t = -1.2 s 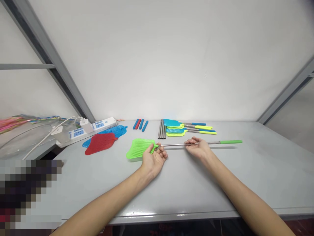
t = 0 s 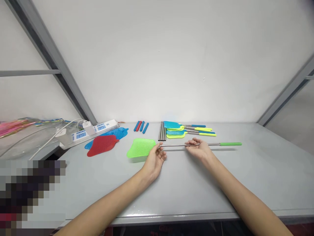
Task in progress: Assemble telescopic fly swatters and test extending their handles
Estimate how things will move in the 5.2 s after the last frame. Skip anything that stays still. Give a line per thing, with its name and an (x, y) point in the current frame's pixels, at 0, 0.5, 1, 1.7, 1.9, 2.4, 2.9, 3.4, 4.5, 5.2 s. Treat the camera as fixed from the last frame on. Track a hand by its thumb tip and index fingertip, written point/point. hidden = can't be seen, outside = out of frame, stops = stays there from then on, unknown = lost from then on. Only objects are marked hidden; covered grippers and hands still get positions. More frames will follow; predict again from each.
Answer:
green telescopic fly swatter: (176, 145) (172, 145) (183, 146) (182, 144) (182, 145) (183, 144) (185, 149) (186, 150) (185, 148) (183, 147)
left hand: (160, 145)/(162, 143) (159, 143)/(163, 143) (171, 152)/(171, 153) (159, 147)/(157, 146) (163, 150)/(161, 146) (167, 152)/(166, 151) (174, 158)/(169, 165) (173, 158)/(167, 166) (175, 157)/(170, 167) (175, 155)/(170, 164)
right hand: (194, 141)/(197, 140) (192, 143)/(196, 141) (197, 140)/(200, 139) (199, 138)/(203, 136) (200, 137)/(204, 137) (201, 132)/(206, 133) (209, 131)/(213, 131) (213, 131)/(215, 134) (206, 128)/(205, 128) (206, 127)/(203, 125)

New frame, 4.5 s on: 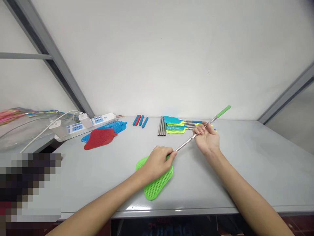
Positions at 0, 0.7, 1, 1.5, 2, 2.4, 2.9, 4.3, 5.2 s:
green telescopic fly swatter: (185, 144) (183, 142) (185, 146) (183, 143) (185, 148) (185, 150) (184, 150) (181, 151) (180, 145)
left hand: (174, 153)/(169, 162) (174, 151)/(169, 160) (177, 154)/(172, 162) (176, 151)/(170, 159) (177, 158)/(171, 164) (176, 160)/(170, 168) (175, 158)/(167, 166) (175, 155)/(167, 165) (174, 153)/(166, 159)
right hand: (207, 123)/(206, 124) (207, 122)/(204, 121) (209, 123)/(207, 122) (210, 125)/(207, 123) (211, 125)/(216, 129) (209, 124)/(213, 131) (210, 125)/(213, 133) (203, 128)/(206, 137) (207, 123)/(209, 127)

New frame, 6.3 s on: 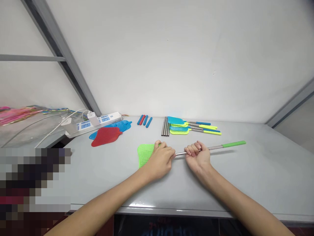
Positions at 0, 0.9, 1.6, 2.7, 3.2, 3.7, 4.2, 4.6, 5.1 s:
green telescopic fly swatter: (184, 153) (186, 154) (178, 148) (179, 154) (182, 157) (183, 152) (186, 145) (187, 144) (189, 148)
left hand: (174, 155)/(171, 162) (177, 157)/(177, 164) (173, 151)/(172, 157) (174, 155)/(170, 162) (176, 158)/(174, 166) (177, 155)/(174, 162) (166, 140)/(164, 130) (165, 139)/(167, 138) (166, 144)/(170, 144)
right hand: (197, 141)/(201, 150) (192, 143)/(194, 151) (196, 140)/(199, 142) (198, 144)/(203, 149) (199, 143)/(203, 152) (199, 139)/(203, 147) (203, 136)/(207, 139) (205, 138)/(209, 141) (208, 137)/(211, 145)

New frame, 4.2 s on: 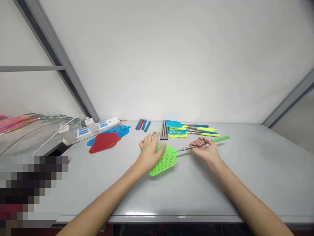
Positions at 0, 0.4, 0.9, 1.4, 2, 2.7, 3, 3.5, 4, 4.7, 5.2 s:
left hand: (164, 144)/(162, 134) (163, 143)/(166, 142) (165, 149)/(169, 148) (165, 149)/(169, 149) (167, 154)/(172, 153) (161, 144)/(167, 144) (159, 141)/(165, 140) (163, 145)/(167, 145) (164, 151)/(167, 150) (166, 149)/(170, 148) (165, 146)/(168, 146)
right hand: (202, 139)/(205, 142) (203, 140)/(207, 144) (206, 140)/(209, 148) (205, 141)/(209, 147) (206, 137)/(209, 146) (204, 134)/(204, 136) (214, 131)/(216, 132) (219, 134)/(223, 139) (221, 133)/(222, 139) (219, 132)/(217, 136) (215, 139)/(218, 135)

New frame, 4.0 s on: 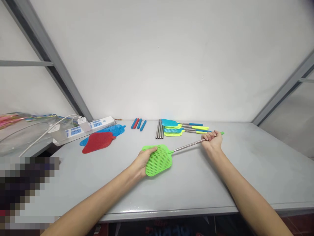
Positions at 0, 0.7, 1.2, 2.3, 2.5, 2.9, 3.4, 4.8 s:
right hand: (213, 131)/(215, 137) (212, 130)/(211, 134) (209, 137)/(212, 133) (214, 135)/(218, 134) (216, 134)/(218, 133) (212, 136)/(214, 134) stops

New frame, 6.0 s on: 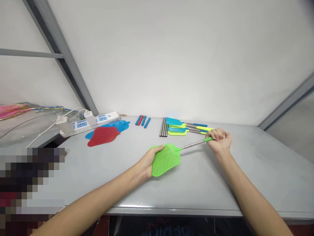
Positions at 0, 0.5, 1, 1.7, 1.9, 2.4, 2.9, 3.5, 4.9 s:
right hand: (222, 132)/(223, 138) (220, 132)/(221, 137) (212, 132)/(213, 130) (214, 135)/(217, 135) (213, 135)/(217, 136) (212, 135)/(215, 139) (208, 137)/(212, 139) stops

